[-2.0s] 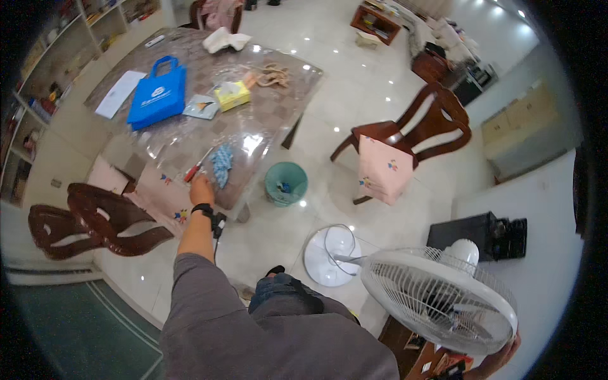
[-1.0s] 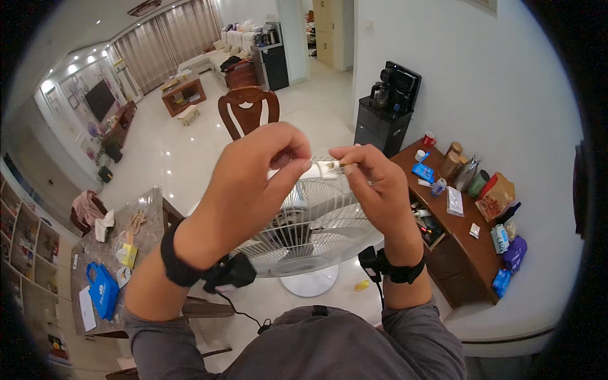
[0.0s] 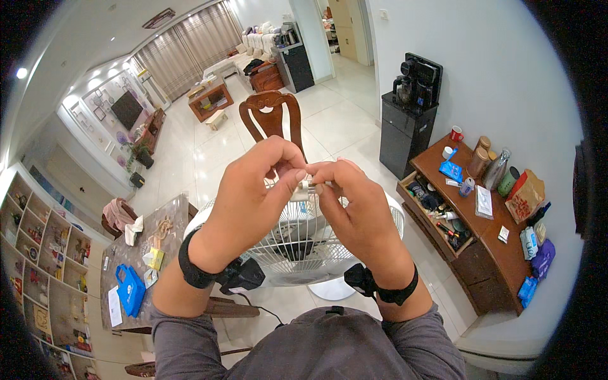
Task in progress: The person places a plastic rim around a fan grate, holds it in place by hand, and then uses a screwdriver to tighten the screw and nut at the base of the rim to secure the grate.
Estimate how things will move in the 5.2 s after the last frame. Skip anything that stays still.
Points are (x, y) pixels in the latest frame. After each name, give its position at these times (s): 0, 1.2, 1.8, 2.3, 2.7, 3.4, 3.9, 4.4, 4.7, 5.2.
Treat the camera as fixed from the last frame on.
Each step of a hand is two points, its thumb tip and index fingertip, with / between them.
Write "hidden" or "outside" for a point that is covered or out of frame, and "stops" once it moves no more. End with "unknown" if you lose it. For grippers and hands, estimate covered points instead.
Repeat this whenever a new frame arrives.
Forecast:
white plastic fan rim: (300, 192) (204, 214) (203, 215) (298, 193) (203, 216) (210, 215) (210, 213) (220, 208) (343, 189) (336, 193)
small metal screw: (307, 176) (314, 181) (314, 183) (307, 184) (315, 183) (325, 183) (324, 182) hidden hidden hidden
left hand: (304, 175)/(300, 166) (314, 179)/(307, 159) (312, 180)/(305, 159) (297, 190)/(299, 178) (306, 190)/(309, 177) (313, 185)/(312, 180) (313, 183)/(331, 164) (314, 185)/(335, 174) stops
right hand: (320, 191)/(319, 176) (321, 188)/(316, 172) (321, 190)/(318, 172) (320, 190)/(318, 171) (322, 190)/(320, 170) (344, 170)/(339, 162) (343, 169)/(335, 160) (351, 161)/(339, 153) (356, 163)/(347, 161) (351, 187)/(355, 185)

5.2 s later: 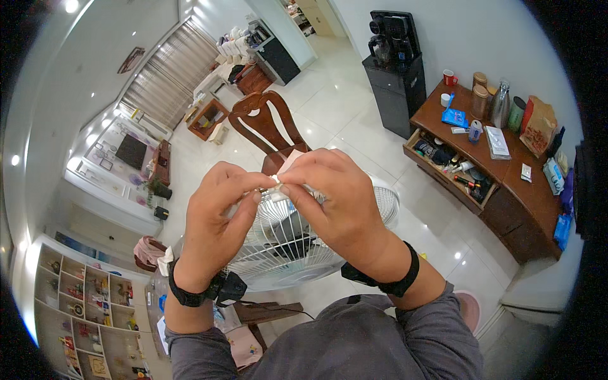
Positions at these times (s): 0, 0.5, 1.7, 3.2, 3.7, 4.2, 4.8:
red-handled screwdriver: hidden hidden hidden (218, 305) (201, 302) (178, 297) (181, 221)
white plastic fan rim: (275, 196) (266, 195) (179, 244) (286, 209) (290, 222) (268, 215) (241, 207)
left hand: (253, 195)/(267, 181) (253, 196)/(268, 180) (254, 195)/(250, 177) (223, 320)/(221, 321) (230, 326)/(223, 327) (181, 290)/(178, 285) (178, 231)/(175, 214)
right hand: (287, 187)/(291, 182) (282, 188)/(290, 187) (270, 197)/(278, 188) (320, 171)/(328, 134) (338, 166)/(339, 158) (316, 175)/(321, 168) (286, 183)/(293, 180)

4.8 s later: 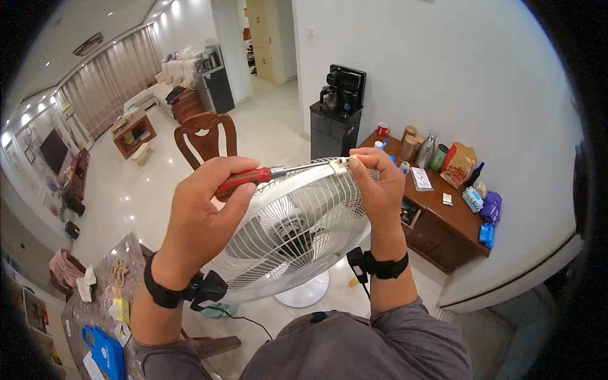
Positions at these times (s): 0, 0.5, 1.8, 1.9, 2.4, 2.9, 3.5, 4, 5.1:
red-handled screwdriver: (266, 174) (277, 174) (281, 174) (281, 172) (282, 173) (284, 176) (287, 177) (286, 178) (295, 173)
white plastic fan rim: (285, 186) (289, 185) (289, 185) (289, 183) (289, 185) (291, 187) (293, 186) (294, 185) (299, 181)
left hand: (250, 188)/(256, 165) (258, 185)/(262, 171) (263, 186)/(267, 167) (265, 186)/(264, 165) (270, 187)/(255, 167) (268, 192)/(260, 175) (270, 186)/(266, 171) (266, 200)/(272, 178) (269, 191)/(286, 165)
right hand: (352, 162)/(354, 161) (351, 163)/(354, 161) (350, 163)/(354, 161) (349, 163)/(353, 162) (350, 163)/(354, 161) (350, 168)/(355, 163) (349, 169)/(353, 163) (348, 169)/(353, 163) (335, 169)/(358, 161)

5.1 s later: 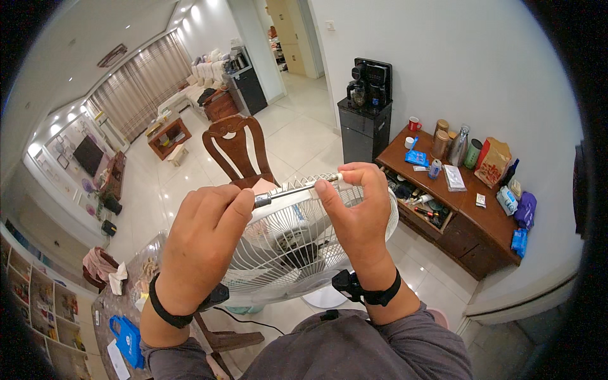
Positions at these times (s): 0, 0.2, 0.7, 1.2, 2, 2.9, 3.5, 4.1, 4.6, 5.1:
left hand: (241, 218)/(248, 195) (242, 218)/(250, 195) (240, 229)/(243, 205) (239, 222)/(247, 205) (232, 222)/(233, 201) (232, 210)/(230, 198) (236, 219)/(237, 200) (242, 220)/(229, 204) (245, 223)/(230, 196) (243, 224)/(240, 207)

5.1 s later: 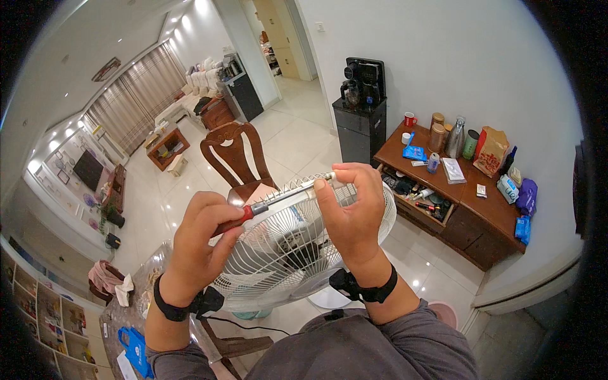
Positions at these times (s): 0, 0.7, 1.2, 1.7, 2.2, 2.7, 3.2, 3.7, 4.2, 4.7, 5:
left hand: (241, 228)/(237, 212) (236, 218)/(226, 204) (253, 233)/(236, 213) (249, 229)/(238, 211) (245, 226)/(234, 209) (241, 225)/(238, 211) (242, 225)/(227, 209) (238, 228)/(233, 208) (239, 225)/(237, 206) (239, 230)/(237, 214) (237, 228)/(234, 212)
right hand: (319, 185)/(340, 179) (321, 185)/(340, 179) (320, 187)/(339, 179) (324, 187)/(340, 178) (320, 193)/(338, 180) (303, 203)/(337, 177) (307, 200)/(338, 176) (311, 197)/(339, 175) (310, 199)/(339, 176) (306, 203)/(338, 175) (304, 203)/(336, 175)

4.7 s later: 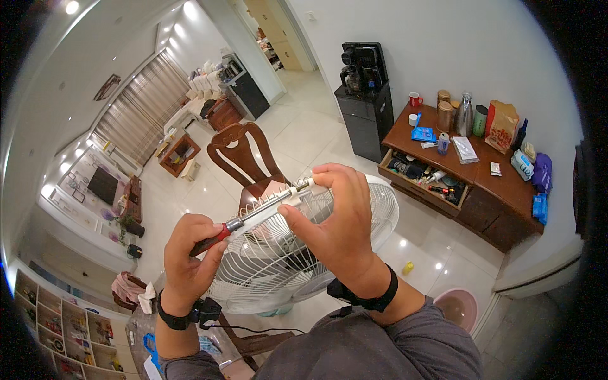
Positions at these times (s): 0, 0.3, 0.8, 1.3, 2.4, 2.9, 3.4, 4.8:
red-handled screwdriver: (233, 224) (231, 223) (228, 221) (220, 217) (284, 178) (280, 178) (277, 176) (204, 160)
white plastic fan rim: (259, 218) (258, 216) (255, 216) (253, 215) (287, 201) (278, 202) (282, 202) (340, 174)
left hand: (225, 242)/(218, 228) (223, 240)/(216, 226) (225, 237)/(215, 223) (206, 233)/(208, 213) (282, 196)/(299, 175) (281, 196)/(293, 177) (279, 195)/(292, 179) (232, 188)/(232, 172)

